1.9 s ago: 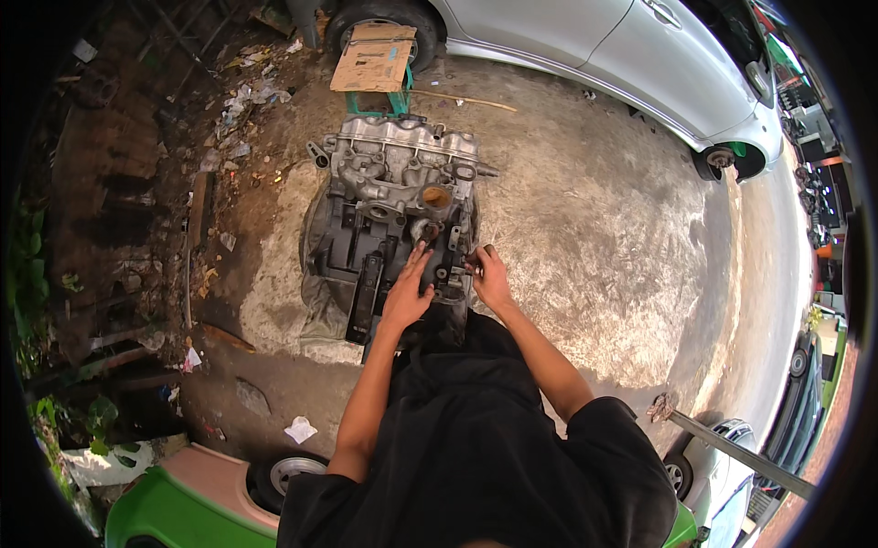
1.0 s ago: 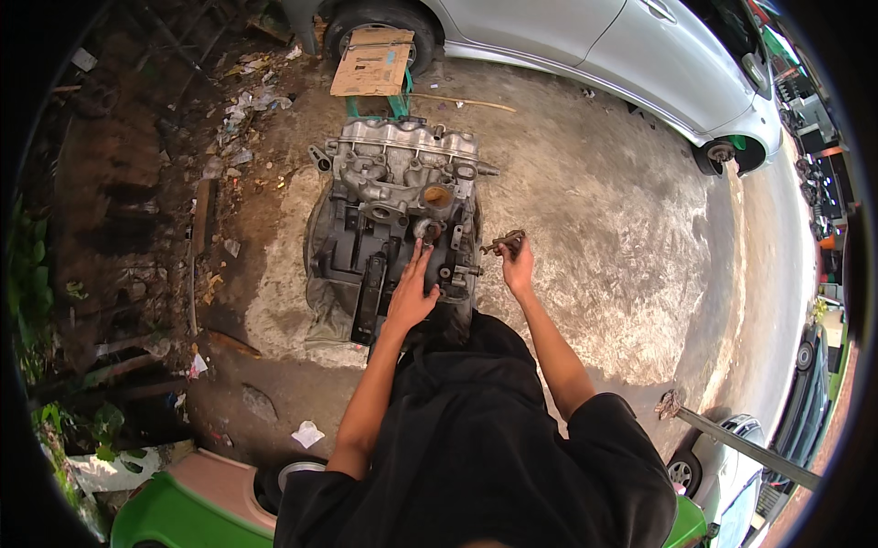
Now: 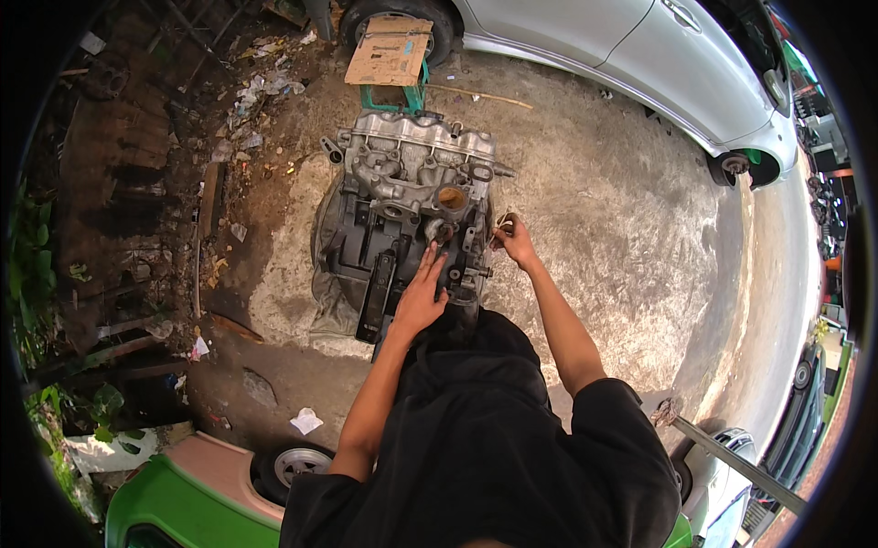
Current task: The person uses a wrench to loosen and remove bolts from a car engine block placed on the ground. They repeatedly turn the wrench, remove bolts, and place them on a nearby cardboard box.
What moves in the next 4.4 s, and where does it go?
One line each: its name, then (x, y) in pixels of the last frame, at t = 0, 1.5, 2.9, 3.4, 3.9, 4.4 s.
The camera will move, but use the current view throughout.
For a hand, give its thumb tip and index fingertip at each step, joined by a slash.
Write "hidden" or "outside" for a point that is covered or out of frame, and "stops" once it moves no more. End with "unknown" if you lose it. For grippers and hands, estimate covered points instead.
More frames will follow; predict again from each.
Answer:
metal wrench: (499, 230) (486, 257) (492, 229) (489, 229) (490, 244) (485, 272)
right hand: (492, 229)/(499, 218) (484, 258)/(489, 252) (490, 220)/(490, 222) (483, 223)/(486, 224) (484, 244)/(489, 238) (487, 280)/(487, 270)

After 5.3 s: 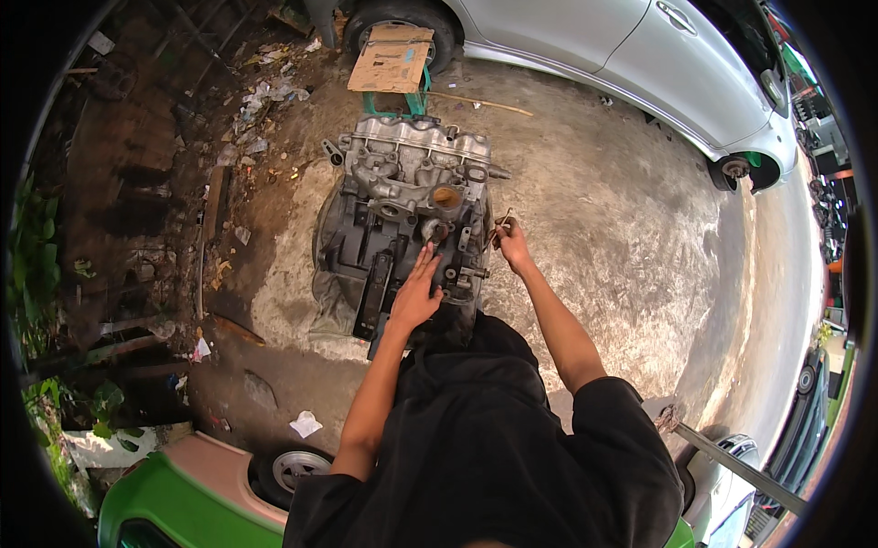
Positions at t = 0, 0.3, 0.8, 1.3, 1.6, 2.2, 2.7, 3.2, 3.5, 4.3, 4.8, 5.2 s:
metal wrench: (498, 230) (489, 233) (488, 232) (488, 234) (488, 235) (484, 278) (505, 258) (496, 237) (490, 236) (487, 237) (480, 279) (498, 266)
right hand: (496, 226)/(496, 222) (487, 228)/(487, 225) (483, 227)/(483, 222) (483, 228)/(483, 225) (484, 234)/(486, 231) (479, 279)/(485, 276) (501, 257)/(501, 253) (497, 224)/(495, 236) (487, 226)/(485, 238) (481, 230)/(480, 235) (471, 274)/(477, 271) (494, 267)/(499, 260)

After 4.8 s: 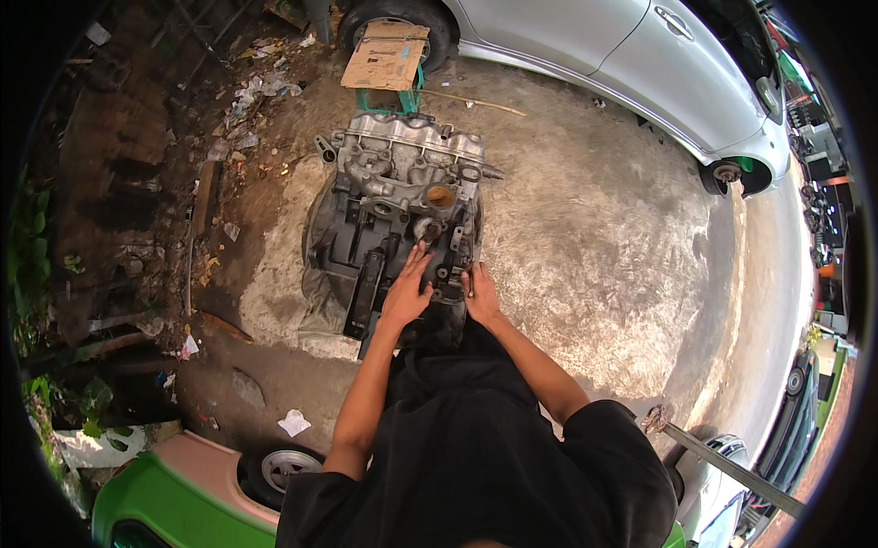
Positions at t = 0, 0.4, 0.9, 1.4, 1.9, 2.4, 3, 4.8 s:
metal wrench: (471, 278) (489, 265) (498, 228) (478, 234) (478, 227) (479, 231) (482, 240) (492, 264)
right hand: (462, 273)/(468, 270) (485, 266)/(490, 259) (491, 226)/(484, 238) (475, 227)/(476, 243) (472, 228)/(473, 236) (476, 226)/(474, 226) (479, 235)/(492, 205) (492, 263)/(498, 254)

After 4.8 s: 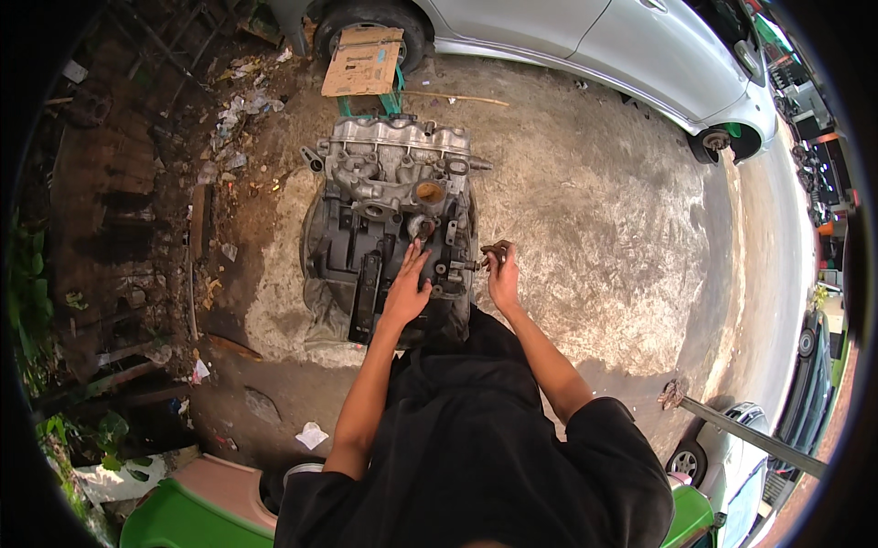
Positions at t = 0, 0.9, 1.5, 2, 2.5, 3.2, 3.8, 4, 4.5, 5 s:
metal wrench: (490, 255) (478, 219) (475, 219) (479, 217) (477, 250) (495, 239) (483, 220) (480, 223) (474, 223) (472, 261)
right hand: (490, 254)/(495, 244) (475, 209)/(477, 199) (468, 210)/(472, 200) (473, 212)/(476, 204) (472, 255)/(476, 243) (499, 233)/(504, 228) (478, 212)/(480, 209) (476, 214)/(477, 213) (469, 218)/(470, 214) (469, 264)/(472, 256)

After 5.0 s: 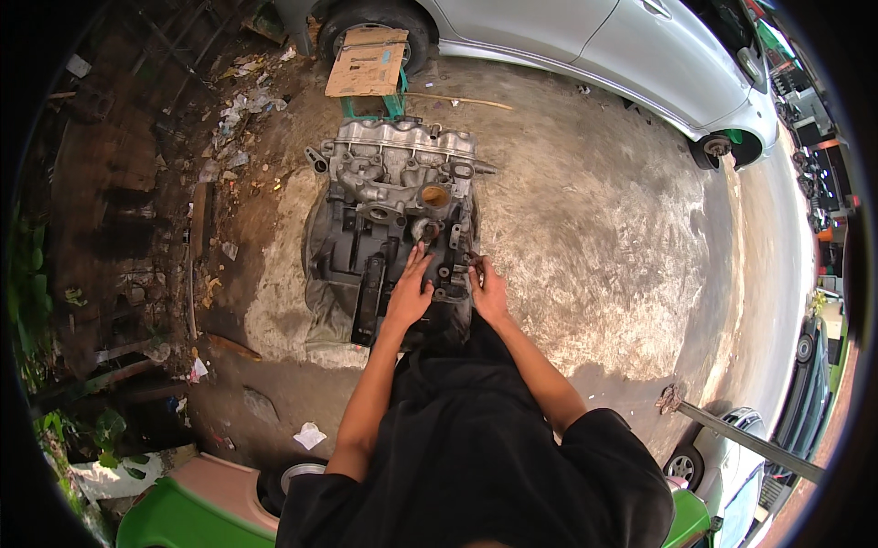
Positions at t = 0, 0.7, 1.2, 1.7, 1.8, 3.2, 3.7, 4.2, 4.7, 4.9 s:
metal wrench: (475, 264) (502, 248) (488, 225) (484, 227) (484, 228) (470, 269) (487, 268) (494, 227) (483, 216) (482, 217)
right hand: (471, 267)/(474, 260) (502, 257)/(502, 252) (490, 212)/(489, 218) (481, 211)/(483, 218) (481, 212)/(483, 219) (469, 274)/(467, 268) (489, 271)/(497, 264) (493, 215)/(501, 213) (478, 216)/(489, 207) (476, 217)/(487, 207)

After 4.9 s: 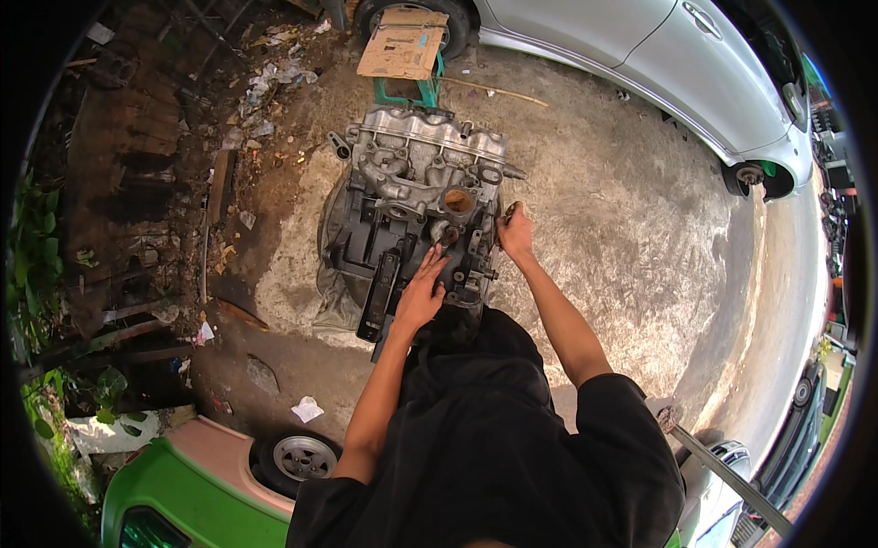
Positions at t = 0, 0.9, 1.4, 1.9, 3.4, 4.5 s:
metal wrench: (505, 219) (502, 226) (491, 270) (492, 284) (499, 222) (500, 223)
right hand: (499, 219)/(511, 210) (494, 227)/(507, 217) (486, 267)/(493, 261) (484, 288)/(487, 282) (496, 211)/(498, 220) (498, 211)/(502, 217)

